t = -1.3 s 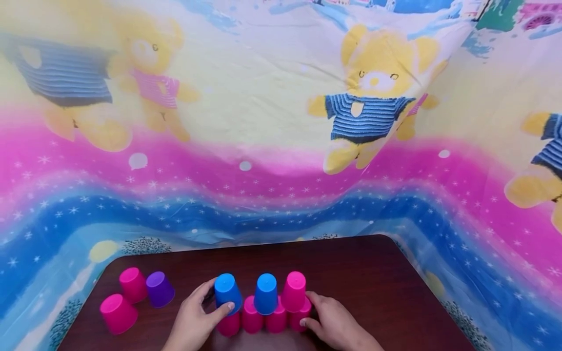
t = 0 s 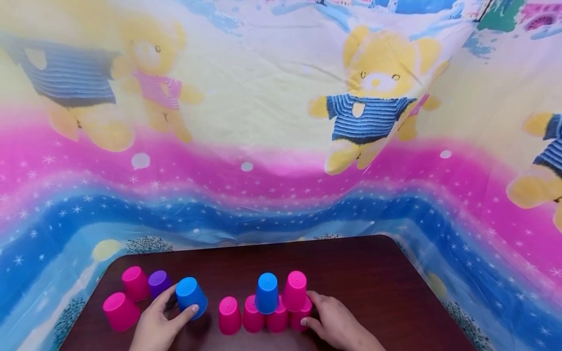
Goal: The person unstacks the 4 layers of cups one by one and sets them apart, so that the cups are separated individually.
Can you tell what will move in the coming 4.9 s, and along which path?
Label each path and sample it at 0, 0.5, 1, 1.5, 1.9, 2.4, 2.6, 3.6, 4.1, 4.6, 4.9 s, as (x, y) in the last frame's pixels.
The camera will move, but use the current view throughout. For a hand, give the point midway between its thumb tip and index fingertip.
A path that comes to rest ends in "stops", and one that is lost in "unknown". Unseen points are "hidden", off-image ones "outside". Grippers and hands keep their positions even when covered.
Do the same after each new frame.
blue plastic cup: (191, 297) (165, 303) (152, 308) (146, 312) (146, 312) (148, 313) (149, 314) (154, 313) stops
left hand: (191, 295) (167, 299) (154, 305) (146, 308) (146, 309) (148, 310) (149, 310) (149, 299) (149, 286) (172, 282) (189, 283)

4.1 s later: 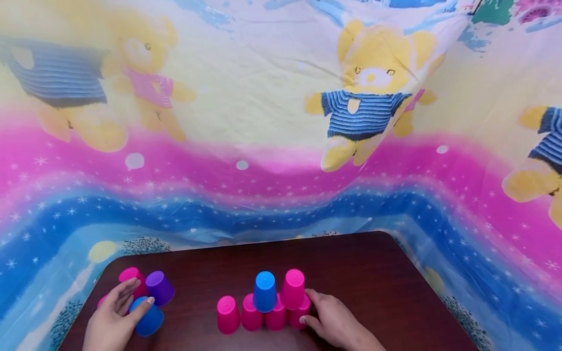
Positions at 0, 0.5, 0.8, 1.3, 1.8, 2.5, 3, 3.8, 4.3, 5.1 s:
blue plastic cup: (264, 292) (264, 292) (264, 292) (264, 292) (264, 292) (264, 292) (264, 291) (261, 290) (249, 289) (221, 288)
left hand: (146, 287) (169, 282) (186, 283) (214, 282) (241, 285) (261, 286) (268, 288) (264, 287) (251, 284) (222, 282)

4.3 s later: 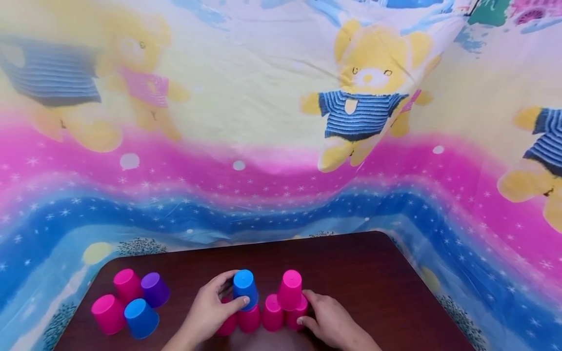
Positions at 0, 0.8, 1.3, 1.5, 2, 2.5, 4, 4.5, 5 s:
blue plastic cup: (246, 290) (218, 289) (198, 292) (185, 293) (153, 297) (122, 309) hidden hidden (89, 340)
left hand: (248, 285) (219, 284) (198, 286) (184, 287) (151, 291) (119, 303) unknown

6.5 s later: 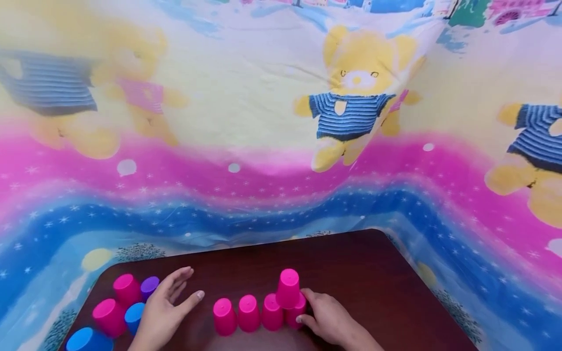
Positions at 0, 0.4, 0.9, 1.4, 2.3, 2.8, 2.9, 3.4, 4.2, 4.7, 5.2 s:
pink plastic cup: (288, 289) (288, 289) (288, 289) (288, 289) (288, 287) (274, 284) (270, 284) (244, 287) (204, 298) (188, 307) (175, 317)
left hand: (198, 279) (227, 279) (258, 281) (281, 285) (290, 286) (275, 283) (270, 284) (243, 286) (203, 297) (187, 307) (175, 316)

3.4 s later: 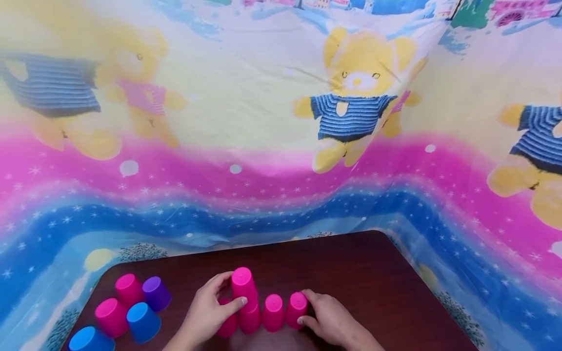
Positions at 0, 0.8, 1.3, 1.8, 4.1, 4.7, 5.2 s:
pink plastic cup: (245, 288) (205, 298) (189, 308) (176, 317) hidden (129, 341) (129, 341)
left hand: (244, 286) (204, 297) (188, 307) (176, 316) unknown

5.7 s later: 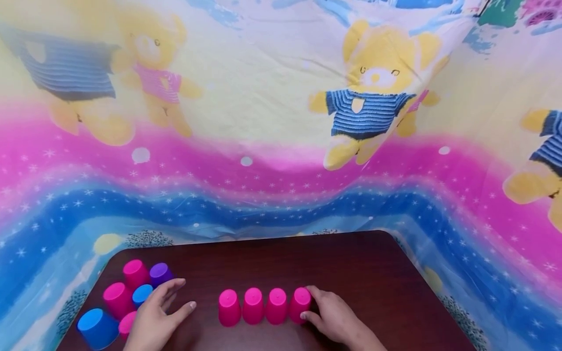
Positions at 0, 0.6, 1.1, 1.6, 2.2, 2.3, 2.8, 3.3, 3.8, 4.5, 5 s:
pink plastic cup: (229, 307) (229, 307) (229, 307) (229, 307) (229, 308) (229, 308) (222, 310) (207, 317) (190, 329) (167, 339) (159, 338)
left hand: (192, 293) (218, 291) (233, 295) (235, 300) (234, 301) (233, 301) (226, 303) (210, 311) (195, 322) (171, 331) (164, 329)

